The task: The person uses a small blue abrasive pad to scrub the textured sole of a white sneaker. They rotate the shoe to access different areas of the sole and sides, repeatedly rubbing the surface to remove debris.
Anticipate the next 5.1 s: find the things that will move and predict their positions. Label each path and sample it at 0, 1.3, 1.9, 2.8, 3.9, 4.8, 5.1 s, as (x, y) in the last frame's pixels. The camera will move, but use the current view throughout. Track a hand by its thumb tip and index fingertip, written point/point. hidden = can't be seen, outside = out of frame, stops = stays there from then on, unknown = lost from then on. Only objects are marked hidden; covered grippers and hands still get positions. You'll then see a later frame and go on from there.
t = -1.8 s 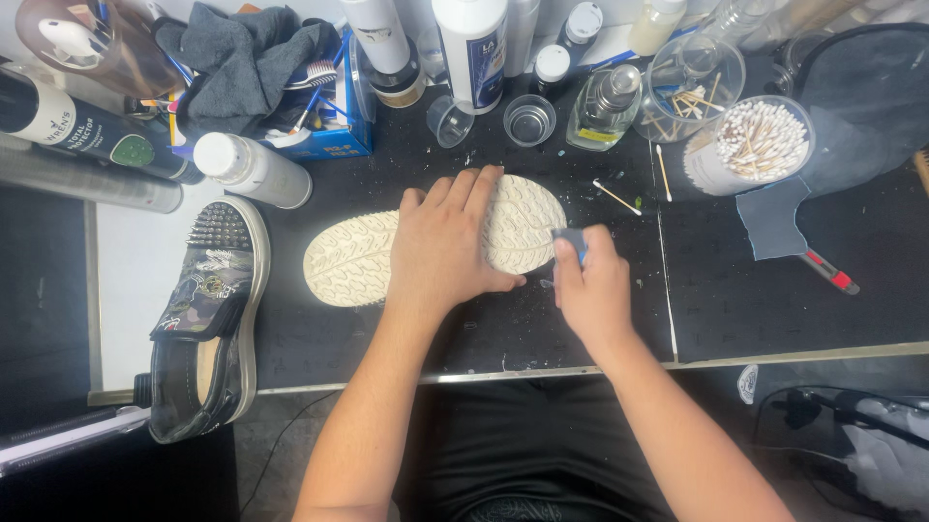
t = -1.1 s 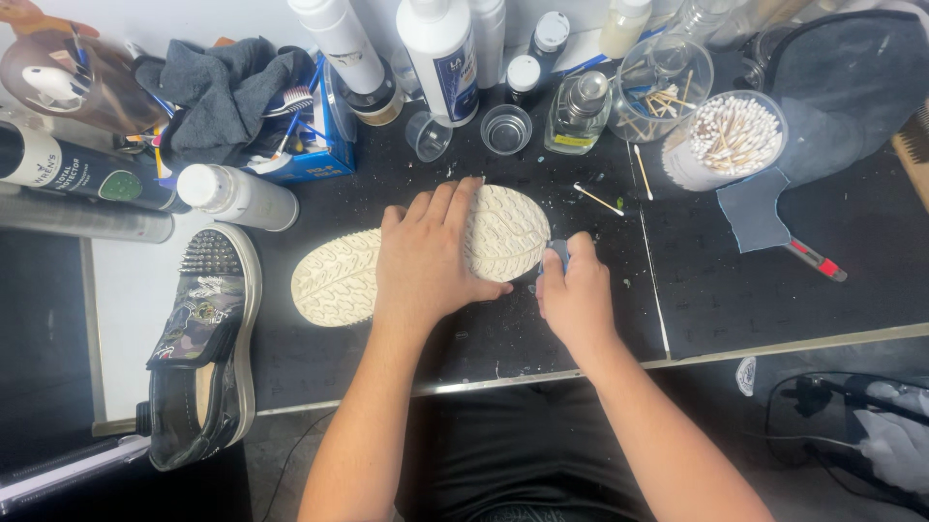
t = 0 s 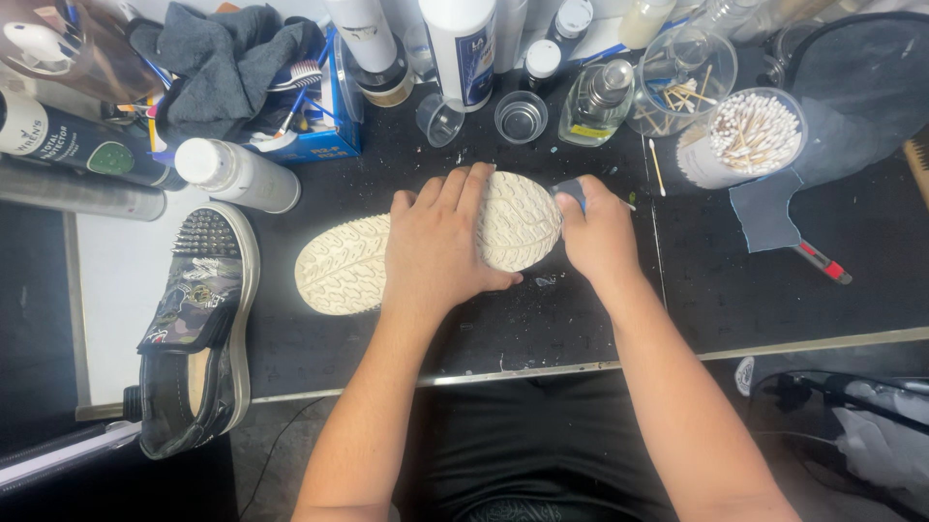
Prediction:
white sneaker with neon green heel: (428, 244) (426, 290) (439, 318) (425, 302) (425, 304) (435, 296) (437, 293)
small blue-gray abrasive pad: (570, 193) (594, 245) (592, 249) (574, 255) (571, 247) (596, 270) (590, 246)
left hand: (509, 286)/(482, 160) (500, 310)/(523, 249) (552, 321)/(512, 219) (535, 329)/(524, 246) (534, 328)/(522, 244) (536, 306)/(542, 242) (540, 311)/(546, 238)
right hand: (562, 197)/(566, 199) (599, 248)/(605, 239) (583, 250)/(579, 232) (560, 259)/(557, 261) (557, 252)/(555, 253) (581, 269)/(574, 265) (577, 248)/(567, 242)

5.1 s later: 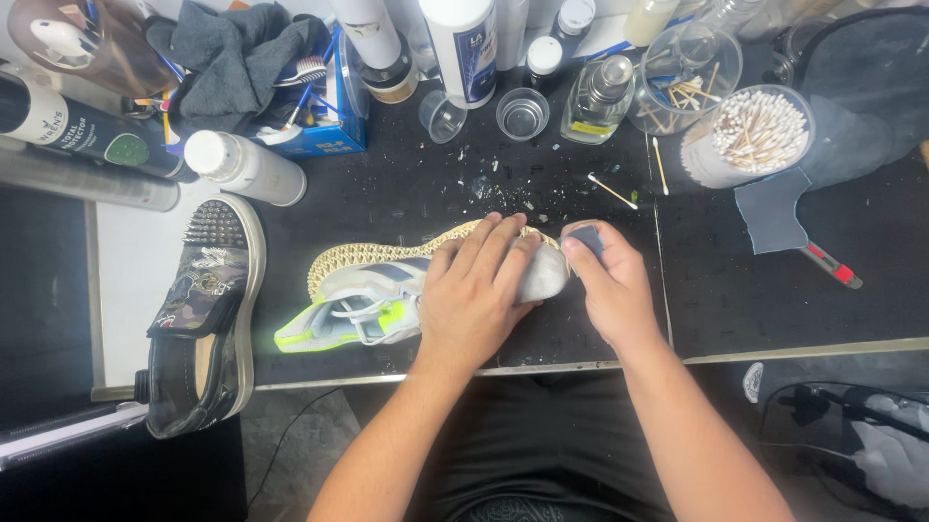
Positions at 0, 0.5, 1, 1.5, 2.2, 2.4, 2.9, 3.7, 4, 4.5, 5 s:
white sneaker with neon green heel: (427, 287) (424, 283) (422, 275) (422, 260) (424, 259) (424, 260) (424, 260) (420, 257) (420, 258) (421, 255) (413, 253)
left hand: (532, 307)/(535, 233) (534, 309)/(533, 232) (533, 308)/(532, 220) (534, 305)/(531, 219) (539, 300)/(532, 214) (539, 300)/(531, 216) (538, 298)/(530, 214) (537, 299)/(533, 214) (536, 300)/(532, 217) (540, 290)/(533, 208) (537, 288)/(530, 209)
right hand: (572, 245)/(563, 238) (572, 245)/(562, 239) (576, 249)/(564, 243) (573, 249)/(563, 240) (571, 232)/(564, 228) (571, 247)/(564, 240) (580, 237)/(564, 229) (572, 230)/(561, 228) (571, 224)/(560, 222) (572, 222)/(563, 224) (562, 224)/(553, 227)

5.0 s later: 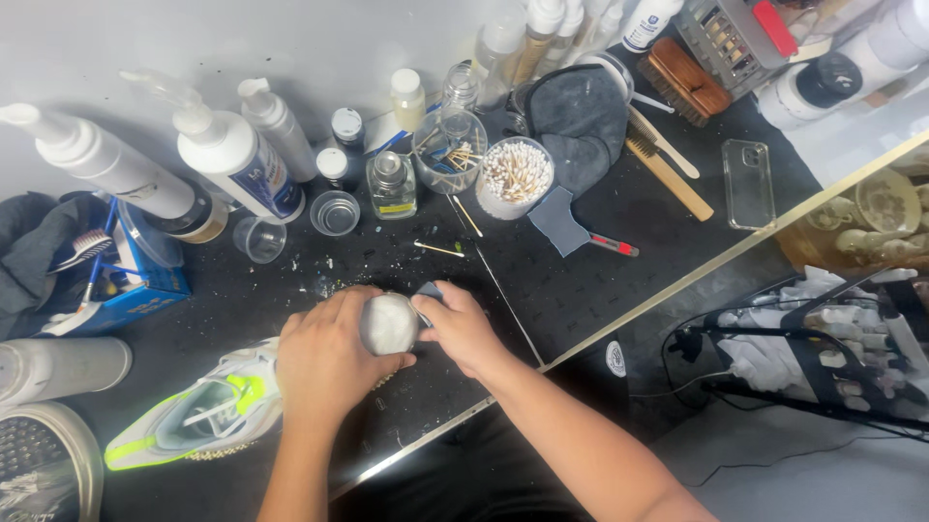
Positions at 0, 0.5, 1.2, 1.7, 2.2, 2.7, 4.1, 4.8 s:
small blue-gray abrasive pad: (428, 294) (412, 280) (413, 280) (406, 276) (420, 297) (418, 295) (425, 281) (416, 280)
right hand: (416, 296)/(410, 300) (400, 288)/(395, 292) (401, 283)/(398, 290) (397, 282)/(396, 293) (408, 296)/(405, 308) (412, 299)/(406, 303) (412, 288)/(412, 287) (404, 286)/(406, 287)

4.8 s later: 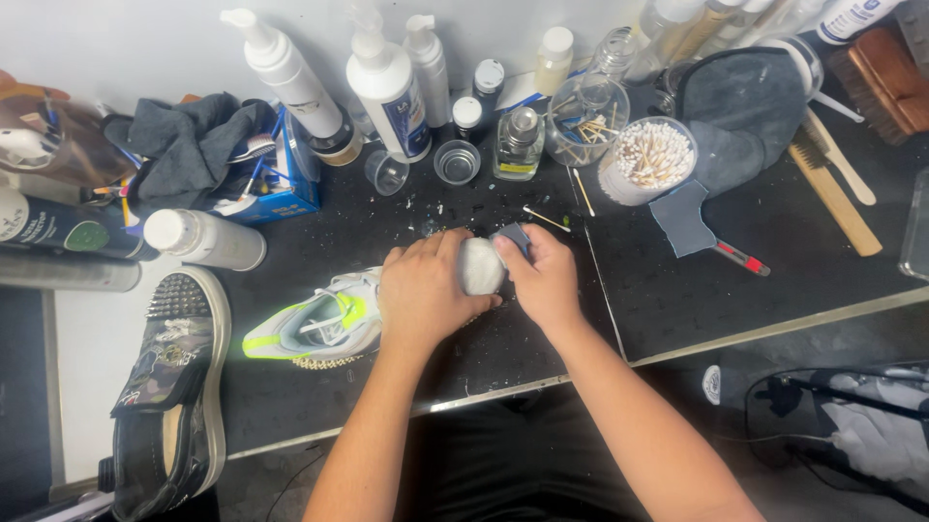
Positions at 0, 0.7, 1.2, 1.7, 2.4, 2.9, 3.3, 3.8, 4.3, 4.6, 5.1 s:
white sneaker with neon green heel: (377, 304) (376, 300) (381, 301) (388, 302) (394, 301) stops
small blue-gray abrasive pad: (512, 239) (529, 255) (530, 251) (549, 247) (528, 245) (527, 243) (512, 246) (501, 239) (491, 241) stops
left hand: (492, 304)/(465, 236) (501, 302)/(476, 232) (506, 291)/(488, 226) (354, 357)/(308, 342) (342, 302)/(310, 281) (425, 343)/(407, 263) (426, 340)/(405, 260) (429, 335)/(408, 253) stops
right hand: (501, 242)/(501, 243) (518, 253)/(524, 249) (519, 247)/(525, 243) (537, 248)/(541, 237) (530, 253)/(536, 246) (523, 248)/(529, 226) (516, 261)/(515, 240) (505, 255)/(505, 235) (488, 262)/(484, 246) (487, 263)/(483, 248) (488, 255)/(484, 239)

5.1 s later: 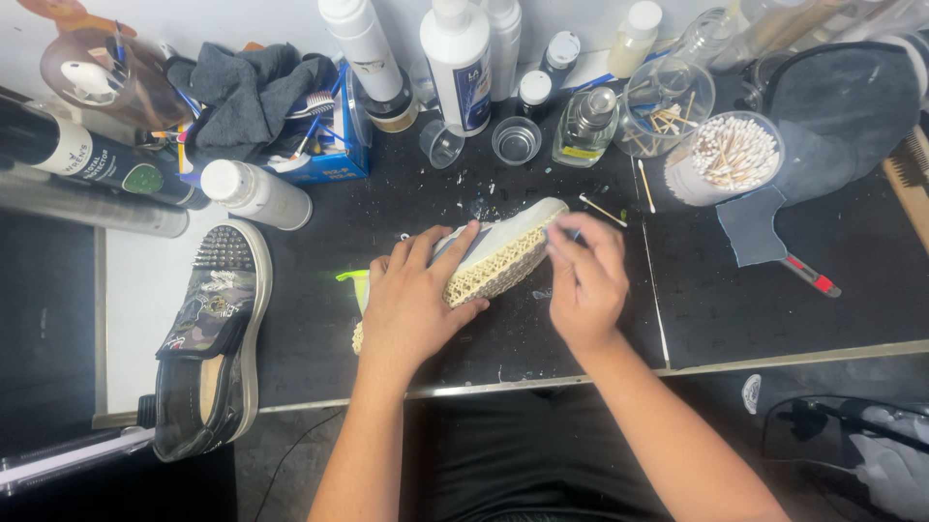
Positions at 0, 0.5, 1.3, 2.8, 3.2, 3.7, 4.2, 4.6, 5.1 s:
small blue-gray abrasive pad: (560, 229) (569, 211) (564, 207) (526, 236) (535, 227) (575, 225) (577, 214) stops
right hand: (556, 237)/(555, 219) (558, 228)/(557, 214) (551, 237)/(550, 221) (525, 253)/(517, 240) (533, 243)/(521, 232) (579, 213)/(574, 213) (554, 224)/(560, 209) (563, 218)/(561, 210) (548, 228)/(548, 218)

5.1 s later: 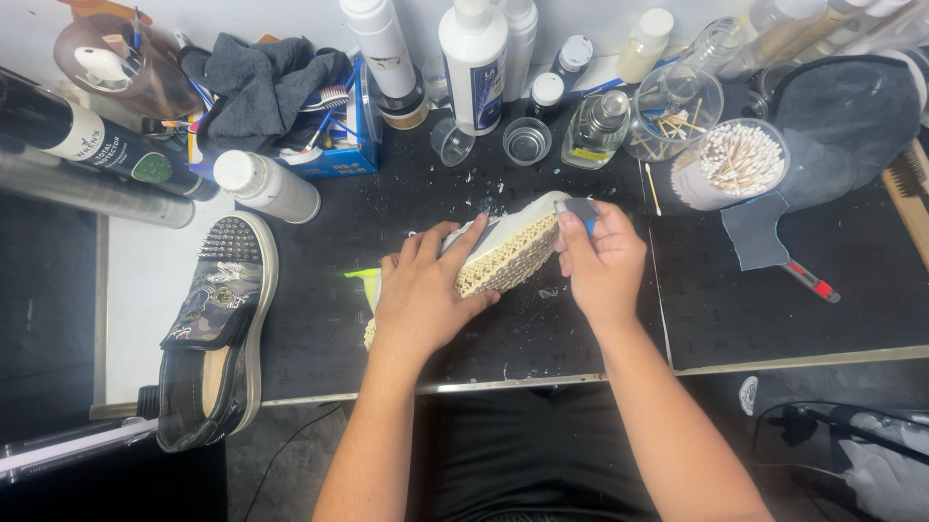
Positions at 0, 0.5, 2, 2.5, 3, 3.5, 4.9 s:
white sneaker with neon green heel: (464, 267) (463, 268) (470, 265) (465, 266) (480, 257) (484, 248) (473, 253)
small blue-gray abrasive pad: (579, 213) (576, 217) (560, 232) (557, 229) (577, 218) (562, 226) (553, 233)
left hand: (495, 307)/(481, 218) (494, 306)/(481, 217) (500, 302)/(485, 215) (496, 300)/(481, 213) (507, 293)/(497, 209) (509, 287)/(498, 205) (502, 290)/(489, 204)
right hand: (557, 228)/(557, 218) (560, 226)/(560, 216) (544, 231)/(544, 219) (542, 228)/(540, 216) (554, 218)/(550, 208) (542, 227)/(543, 214) (536, 228)/(534, 219)

